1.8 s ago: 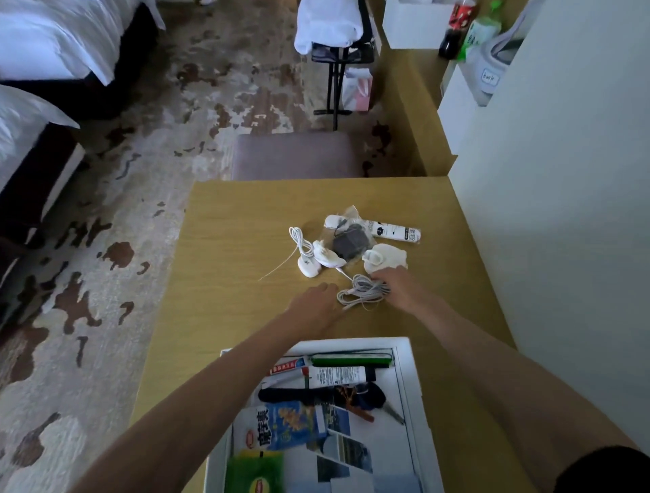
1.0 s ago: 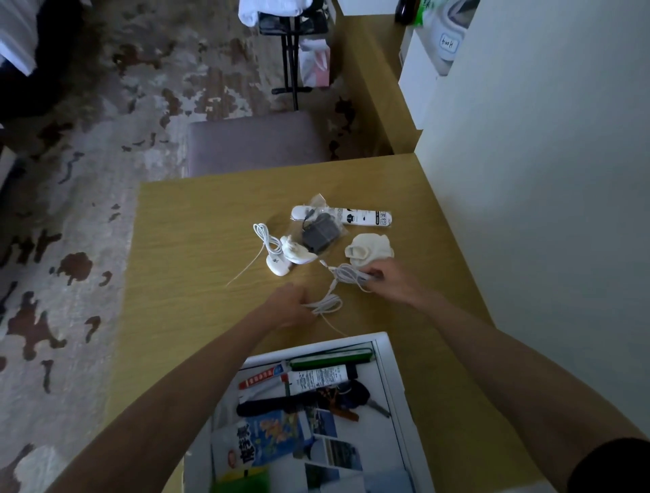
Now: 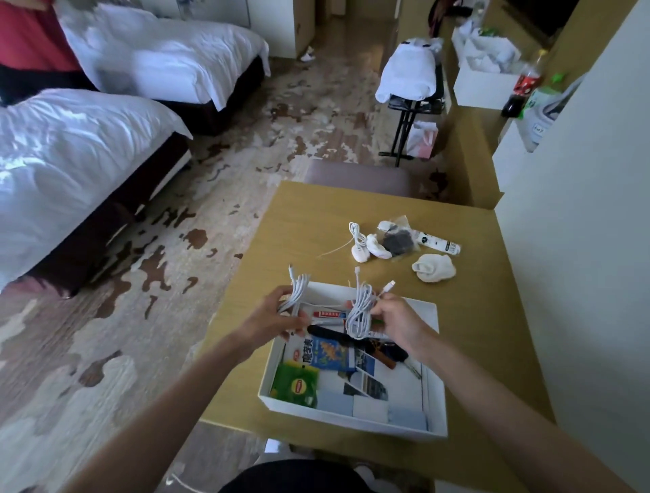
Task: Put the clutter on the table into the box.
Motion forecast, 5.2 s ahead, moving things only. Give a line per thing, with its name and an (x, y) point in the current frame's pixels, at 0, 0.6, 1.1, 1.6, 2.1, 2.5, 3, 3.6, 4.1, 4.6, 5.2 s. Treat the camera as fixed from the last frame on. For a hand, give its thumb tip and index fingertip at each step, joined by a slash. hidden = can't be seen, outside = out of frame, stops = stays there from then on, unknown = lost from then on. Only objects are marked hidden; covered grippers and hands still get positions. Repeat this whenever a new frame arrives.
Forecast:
coiled grey-white cable: (361, 310) (315, 318) (322, 308) stops
coiled grey-white cable: (296, 292) (251, 285) (290, 308) (340, 328) (326, 329) (313, 324) (310, 325) (322, 326) stops
small coiled white cable: (356, 233) (356, 233) (356, 233) (356, 233) (356, 233) (356, 233) (356, 233) (356, 233) (356, 233) (361, 243) (330, 240)
rolled white sock with bear print: (378, 247) (378, 247) (378, 247) (378, 247) (378, 247) (378, 247) (378, 247) (378, 247) (375, 244) (395, 246) (391, 259)
left hand: (308, 323)/(302, 297) (260, 305)/(258, 290) (284, 305)/(292, 301) (325, 337)/(334, 318) (307, 336)/(314, 316) (292, 314)/(299, 309) (294, 319)/(297, 319) (317, 258)/(325, 261) (335, 247)/(344, 243) (353, 238)/(362, 234) (339, 248)/(338, 228)
right hand: (369, 313)/(354, 299) (321, 330)/(322, 307) (337, 301)/(330, 297) (329, 329)/(326, 326) (322, 340)/(326, 325) (327, 328)/(320, 318) (324, 329)/(319, 324) (389, 259)/(386, 254) (380, 250)/(380, 252) (404, 243)/(405, 248) (410, 256)/(412, 260)

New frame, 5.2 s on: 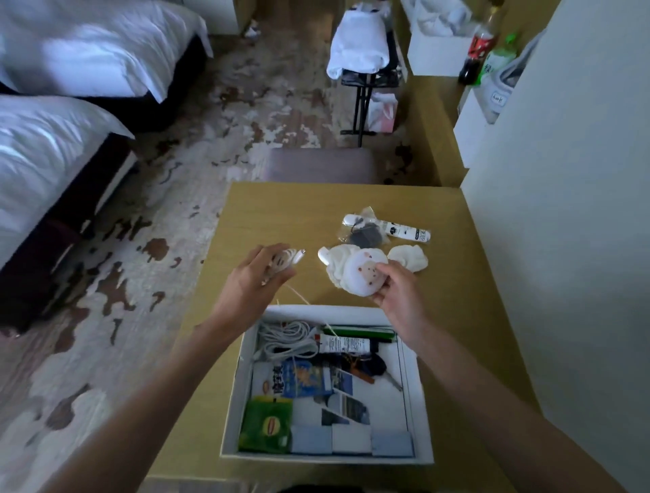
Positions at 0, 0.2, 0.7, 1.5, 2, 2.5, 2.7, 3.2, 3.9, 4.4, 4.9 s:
small coiled white cable: (281, 262) (298, 336) (309, 370) (295, 373) (287, 375) stops
rolled white sock with bear print: (355, 269) (354, 302) (354, 347) (295, 400) (264, 410) stops
rolled white sock with bear print: (408, 257) (408, 257) (408, 257) (408, 257) (408, 257) (408, 257) (401, 258) (405, 269) (412, 267) (402, 319) (346, 357)
white earbud case: (325, 255) (325, 255) (325, 255) (325, 255) (325, 255) (325, 255) (325, 255) (332, 258) (359, 303) (358, 388) (355, 387)
left hand: (293, 270)/(289, 247) (303, 348)/(299, 325) (302, 378)/(311, 354) (268, 382)/(284, 370) (237, 349)/(251, 346) (301, 290)/(314, 289) (327, 266)/(340, 268) (317, 262)/(335, 251) (365, 320)/(358, 291) (357, 403)/(364, 368) (264, 367)/(275, 364)
right hand: (375, 266)/(378, 270) (369, 295)/(375, 302) (357, 360)/(360, 354) (316, 416)/(304, 416) (292, 415)/(268, 409) (384, 288)/(372, 281) (403, 273)/(395, 263) (410, 280)/(396, 254) (418, 265)/(413, 258) (421, 333)/(412, 330) (342, 376)/(338, 362)

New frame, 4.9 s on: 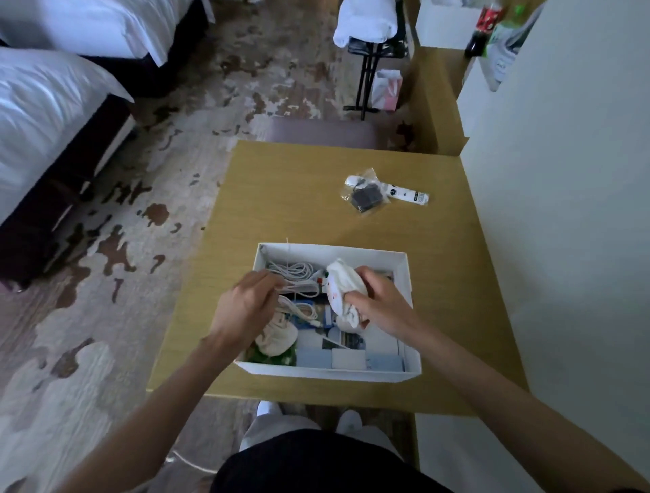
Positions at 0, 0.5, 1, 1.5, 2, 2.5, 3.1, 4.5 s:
rolled white sock with bear print: (345, 293) (273, 331) (278, 334) stops
black adapter in clear bag: (366, 195) (366, 195) (366, 195) (366, 195) (376, 212) (412, 213) (363, 235) (360, 292)
long white printed packet: (388, 190) (388, 190) (388, 190) (388, 190) (386, 189) (376, 211) (331, 190) (348, 260)
left hand: (273, 288)/(283, 286) (247, 282)/(249, 275) (255, 224)/(260, 226) (332, 205)/(333, 210) (348, 176)/(354, 172) (362, 211)/(357, 201) (304, 199)/(309, 189) (303, 271)/(317, 257)
right hand: (344, 295)/(341, 284) (263, 340)/(262, 320) (326, 252)/(320, 249) (362, 208)/(369, 190) (370, 224)/(380, 206) (405, 221)/(418, 208) (360, 252)/(370, 226) (372, 277)/(383, 261)

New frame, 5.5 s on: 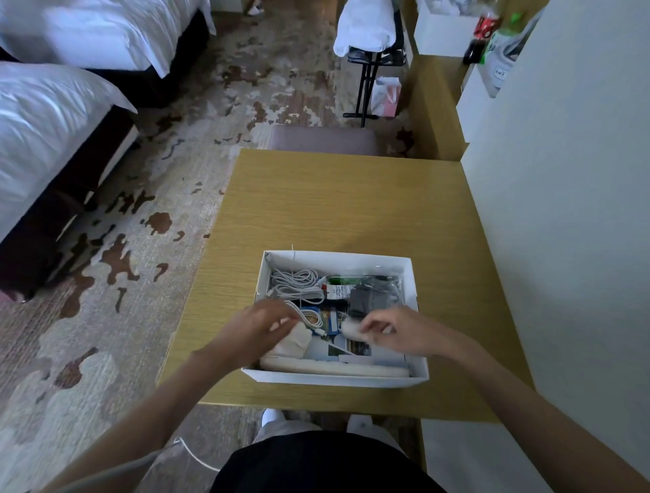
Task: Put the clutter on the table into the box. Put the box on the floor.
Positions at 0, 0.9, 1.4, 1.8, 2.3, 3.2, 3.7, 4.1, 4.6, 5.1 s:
white open cardboard box: (336, 318) (341, 318) (266, 267) (107, 318) outside outside outside outside outside outside
left hand: (295, 320)/(302, 318) (259, 297)/(266, 287) (172, 278)/(180, 272) outside outside outside unknown
right hand: (364, 336)/(357, 332) (405, 300)/(409, 293) (330, 231)/(333, 219) (153, 253)/(150, 237) outside outside outside outside outside outside

